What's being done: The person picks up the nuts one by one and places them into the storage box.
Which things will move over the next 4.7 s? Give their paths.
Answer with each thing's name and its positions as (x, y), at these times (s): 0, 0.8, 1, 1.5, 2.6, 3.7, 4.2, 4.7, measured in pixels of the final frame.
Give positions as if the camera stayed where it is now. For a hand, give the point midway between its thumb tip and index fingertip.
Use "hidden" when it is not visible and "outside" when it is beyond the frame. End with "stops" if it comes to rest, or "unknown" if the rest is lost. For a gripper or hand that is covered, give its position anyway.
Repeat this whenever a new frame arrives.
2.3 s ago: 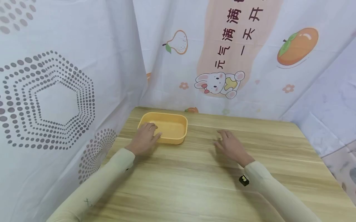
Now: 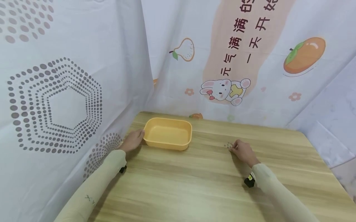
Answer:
small metal nut: hidden hidden hidden (233, 151) (233, 152) (228, 147) (224, 146) (221, 144)
right hand: (232, 150) (233, 150) (233, 152) (234, 154) (234, 155) (229, 149) (225, 146) (221, 145)

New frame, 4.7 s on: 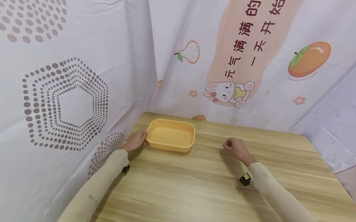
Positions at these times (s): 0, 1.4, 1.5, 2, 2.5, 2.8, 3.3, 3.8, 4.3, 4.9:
small metal nut: (224, 146) (214, 143) (213, 143) (210, 143) (206, 142) (202, 142) (197, 141) (193, 140) stops
right hand: (224, 147) (214, 144) (213, 144) (210, 144) (206, 143) (202, 143) (197, 142) (193, 141) stops

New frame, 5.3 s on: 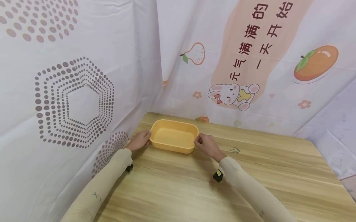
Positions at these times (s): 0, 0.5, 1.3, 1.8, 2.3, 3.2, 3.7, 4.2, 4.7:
right hand: (194, 143) (195, 143) (209, 145) (219, 147) (229, 149) (245, 156) (252, 160) stops

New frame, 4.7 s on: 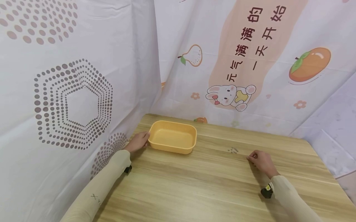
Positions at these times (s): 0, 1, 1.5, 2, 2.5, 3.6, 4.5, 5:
right hand: (250, 160) (245, 157) (237, 155) (236, 155) (236, 156) (238, 155) (234, 151) (232, 150)

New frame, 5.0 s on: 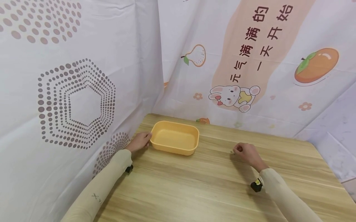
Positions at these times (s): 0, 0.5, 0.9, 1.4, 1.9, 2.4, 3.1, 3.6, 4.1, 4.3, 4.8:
small metal nut: (234, 150) (231, 149) (228, 147) (224, 147) (220, 146) (215, 145) (208, 144) (204, 143) (201, 142) (200, 143) (198, 142)
right hand: (234, 151) (231, 150) (229, 149) (225, 148) (221, 147) (215, 146) (208, 145) (204, 145) (201, 144) (199, 144) (197, 144)

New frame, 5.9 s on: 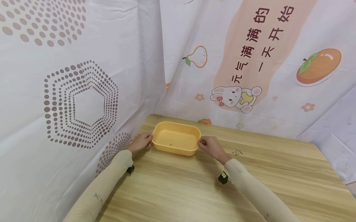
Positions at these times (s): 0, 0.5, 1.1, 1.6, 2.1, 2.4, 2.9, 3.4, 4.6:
right hand: (197, 145) (202, 146) (209, 148) (217, 150) (227, 151) (232, 153) (238, 156) stops

